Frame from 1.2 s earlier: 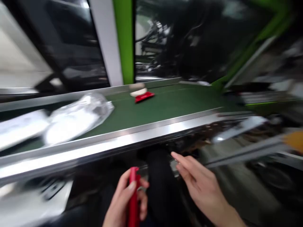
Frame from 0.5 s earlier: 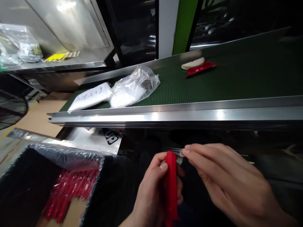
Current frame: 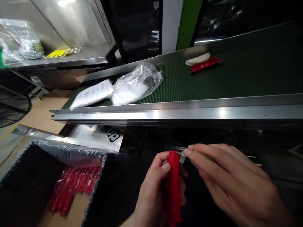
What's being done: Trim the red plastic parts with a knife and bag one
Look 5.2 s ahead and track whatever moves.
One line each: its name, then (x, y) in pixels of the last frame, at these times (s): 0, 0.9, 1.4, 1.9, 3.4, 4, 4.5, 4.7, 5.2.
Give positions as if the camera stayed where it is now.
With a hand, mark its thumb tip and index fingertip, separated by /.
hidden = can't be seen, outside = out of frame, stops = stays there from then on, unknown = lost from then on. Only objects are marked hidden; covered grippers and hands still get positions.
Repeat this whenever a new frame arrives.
red plastic part: (174, 188) (169, 180) (164, 172) (160, 171) (168, 177) (171, 187) (179, 193) (169, 198) (168, 211)
craft knife with cream handle: (211, 158) (210, 180) (204, 194) (214, 180) (206, 160) (213, 162) (216, 158) (220, 164) (214, 160)
left hand: (167, 161)/(178, 159) (163, 154)/(172, 152) (159, 147)/(166, 144) (162, 147)/(164, 144) (184, 169)/(177, 161) (181, 173)/(185, 169) (187, 191)/(190, 180) (167, 164)/(188, 170) (173, 176)/outside
right hand: (203, 167)/(187, 156) (204, 188)/(182, 175) (198, 205)/(178, 195) (213, 189)/(204, 178) (202, 171)/(186, 158) (207, 176)/(191, 163) (210, 169)/(198, 155) (213, 173)/(198, 160) (208, 177)/(189, 172)

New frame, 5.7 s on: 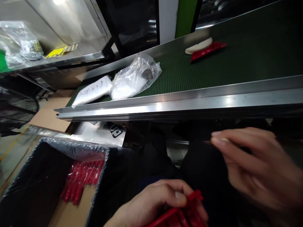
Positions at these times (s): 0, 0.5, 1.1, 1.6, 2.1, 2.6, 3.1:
red plastic part: (179, 216) (160, 157) (159, 154) (158, 151) (158, 152) (165, 156) (176, 149)
craft knife with cream handle: (232, 142) (193, 186) (189, 184) (202, 178) (180, 185) (213, 153) (215, 145)
left hand: (176, 190)/(191, 197) (151, 133)/(163, 129) (148, 130)/(160, 126) (148, 130)/(158, 126) (144, 134)/(151, 127) (161, 142)/(164, 133) (182, 145)/(178, 137)
right hand: (221, 153)/(208, 145) (194, 193)/(174, 186) (186, 188)/(168, 182) (193, 180)/(188, 164) (167, 166)/(168, 177) (190, 146)/(185, 139) (195, 135)/(191, 142)

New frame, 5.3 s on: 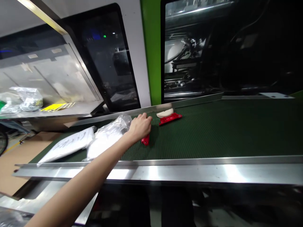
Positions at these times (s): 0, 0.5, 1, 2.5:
red plastic part: (170, 119) (161, 136) outside outside
left hand: (156, 125)/(154, 122) (154, 138)/(156, 130) outside/(130, 219) outside

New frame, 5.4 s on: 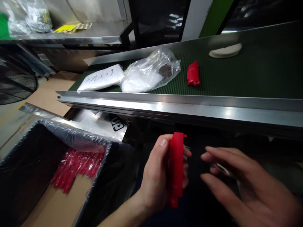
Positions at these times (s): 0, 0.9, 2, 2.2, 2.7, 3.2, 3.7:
red plastic part: (176, 169) (192, 185) (184, 185) (182, 185) (186, 190) (187, 196) (188, 199)
craft knife with cream handle: hidden (243, 162) (238, 161) (230, 169) (227, 166) (235, 176) (236, 178)
left hand: (164, 138)/(182, 141) (216, 193)/(201, 163) (203, 184)/(190, 166) (207, 184)/(189, 165) (211, 189)/(194, 168) (206, 191)/(202, 169) (206, 197)/(204, 173)

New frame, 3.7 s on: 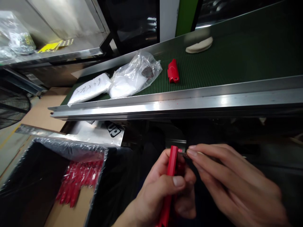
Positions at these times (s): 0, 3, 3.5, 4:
red plastic part: (169, 186) (142, 154) hidden hidden
craft knife with cream handle: (213, 161) (243, 55) (218, 75) (218, 75)
left hand: (183, 181)/(183, 161) (138, 136)/(147, 130) unknown
right hand: (205, 169)/(189, 157) (224, 71)/(213, 66) (142, 82)/(144, 81) (134, 79)/(142, 81)

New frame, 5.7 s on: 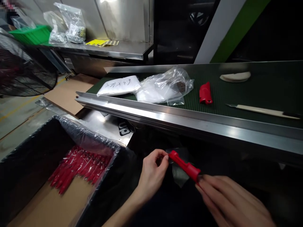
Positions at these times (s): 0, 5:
right hand: (210, 191)/(198, 185) (176, 101)/(180, 102)

